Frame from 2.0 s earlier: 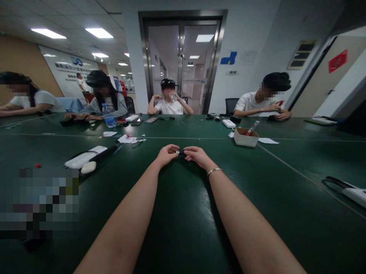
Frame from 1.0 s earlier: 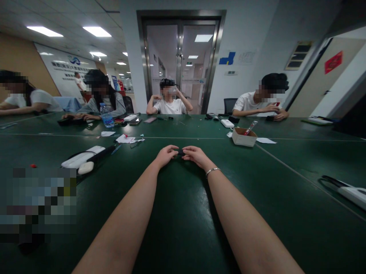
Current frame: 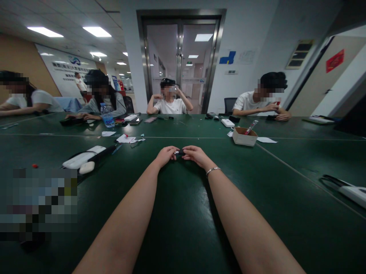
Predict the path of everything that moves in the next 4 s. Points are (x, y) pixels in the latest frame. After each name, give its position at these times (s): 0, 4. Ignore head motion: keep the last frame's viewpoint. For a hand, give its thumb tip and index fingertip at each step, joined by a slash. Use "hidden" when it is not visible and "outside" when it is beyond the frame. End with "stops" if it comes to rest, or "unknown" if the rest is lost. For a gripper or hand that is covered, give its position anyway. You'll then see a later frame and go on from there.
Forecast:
right hand: (186, 151)/(185, 149) (286, 169)/(274, 153)

